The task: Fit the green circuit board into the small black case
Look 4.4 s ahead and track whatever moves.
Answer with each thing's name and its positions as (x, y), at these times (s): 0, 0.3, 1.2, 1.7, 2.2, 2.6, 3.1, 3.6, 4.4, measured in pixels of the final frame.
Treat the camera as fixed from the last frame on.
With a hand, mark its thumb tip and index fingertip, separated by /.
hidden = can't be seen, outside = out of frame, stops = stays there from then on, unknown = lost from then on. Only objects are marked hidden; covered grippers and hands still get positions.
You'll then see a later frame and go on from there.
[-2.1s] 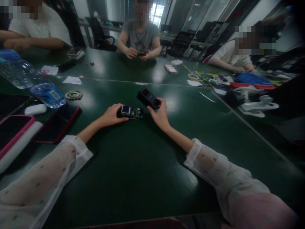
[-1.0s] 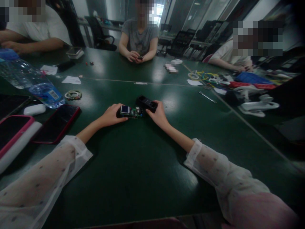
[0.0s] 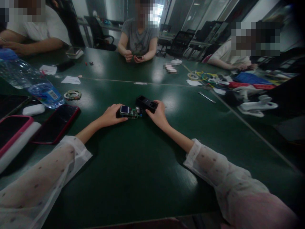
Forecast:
small black case: (146, 104) (145, 104) (134, 108) (134, 109) (131, 113) (132, 113) (133, 111) (133, 111) (148, 97)
left hand: (127, 119)/(126, 109) (127, 119)/(126, 109) (127, 120)/(125, 107) (128, 121)/(126, 105) stops
right hand: (148, 110)/(153, 101) (147, 110)/(152, 102) (139, 116)/(140, 103) (138, 119)/(138, 105) (137, 122)/(136, 107) (136, 122)/(137, 106) (138, 119)/(139, 106) (139, 118)/(140, 107) (149, 106)/(156, 97)

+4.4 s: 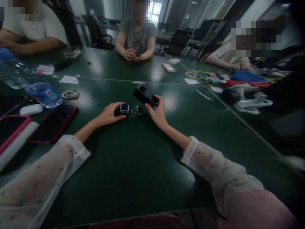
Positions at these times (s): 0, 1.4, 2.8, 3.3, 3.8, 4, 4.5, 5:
small black case: (145, 95) (148, 101) (148, 101) (144, 98) (134, 106) (132, 109) stops
right hand: (147, 104)/(154, 95) (150, 107)/(155, 99) (149, 107)/(155, 99) (145, 105)/(151, 95) (138, 114)/(140, 101) (137, 117)/(137, 104) stops

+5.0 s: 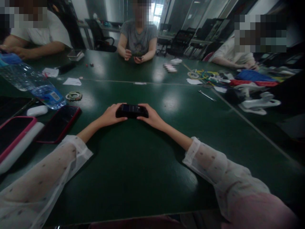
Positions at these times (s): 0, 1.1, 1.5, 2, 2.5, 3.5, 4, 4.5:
small black case: (132, 111) (148, 99) (147, 103) (145, 103) (143, 104) (145, 117) (149, 110) (132, 123)
green circuit board with small screen: hidden (131, 111) (131, 111) (131, 112) (130, 115) (128, 126) (127, 126) (127, 129)
left hand: (127, 119)/(126, 104) (126, 118)/(126, 109) (127, 118)/(125, 109) (127, 118)/(126, 109) (124, 122)/(124, 113) (122, 136)/(121, 122) (122, 135)/(121, 121) (122, 134)/(120, 119)
right hand: (139, 118)/(138, 106) (148, 106)/(155, 98) (148, 109)/(153, 101) (147, 110)/(151, 100) (146, 111)/(148, 102) (147, 125)/(151, 114) (150, 120)/(158, 108) (138, 132)/(139, 117)

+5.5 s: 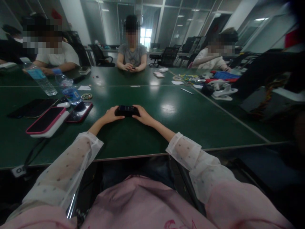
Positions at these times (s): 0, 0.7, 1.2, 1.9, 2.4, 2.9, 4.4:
small black case: (127, 111) (127, 111) (127, 111) (127, 111) (127, 111) (128, 111) (141, 104)
right hand: (134, 116)/(132, 106) (133, 116)/(132, 105) (133, 116)/(132, 106) (133, 116)/(132, 105) (133, 116)/(132, 106) (134, 116)/(133, 106) (143, 107)/(149, 99)

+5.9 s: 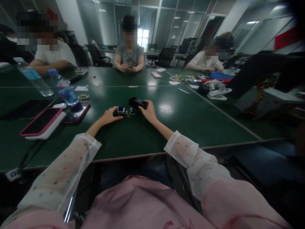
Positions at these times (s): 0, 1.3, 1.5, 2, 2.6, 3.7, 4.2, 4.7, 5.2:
small black case: (138, 103) (126, 111) (126, 111) (126, 111) (126, 111) (126, 111) (131, 98) (143, 98) (141, 103)
right hand: (140, 107)/(144, 101) (132, 116)/(131, 107) (132, 116)/(131, 107) (132, 116)/(131, 107) (131, 116)/(131, 107) (131, 116)/(131, 108) (134, 106)/(139, 96) (144, 102)/(148, 97) (143, 107)/(147, 100)

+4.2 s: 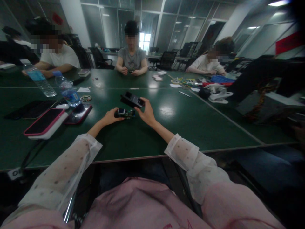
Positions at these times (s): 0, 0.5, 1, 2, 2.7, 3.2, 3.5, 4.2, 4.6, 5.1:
small black case: (132, 101) (144, 100) (142, 105) (142, 105) (142, 105) (129, 107) (129, 107) (127, 113) stops
right hand: (135, 108)/(140, 98) (145, 105)/(149, 99) (144, 109)/(148, 102) (143, 111)/(148, 101) (143, 109)/(147, 102) (132, 113)/(134, 104) (132, 114)/(134, 105) (132, 118)/(131, 108) stops

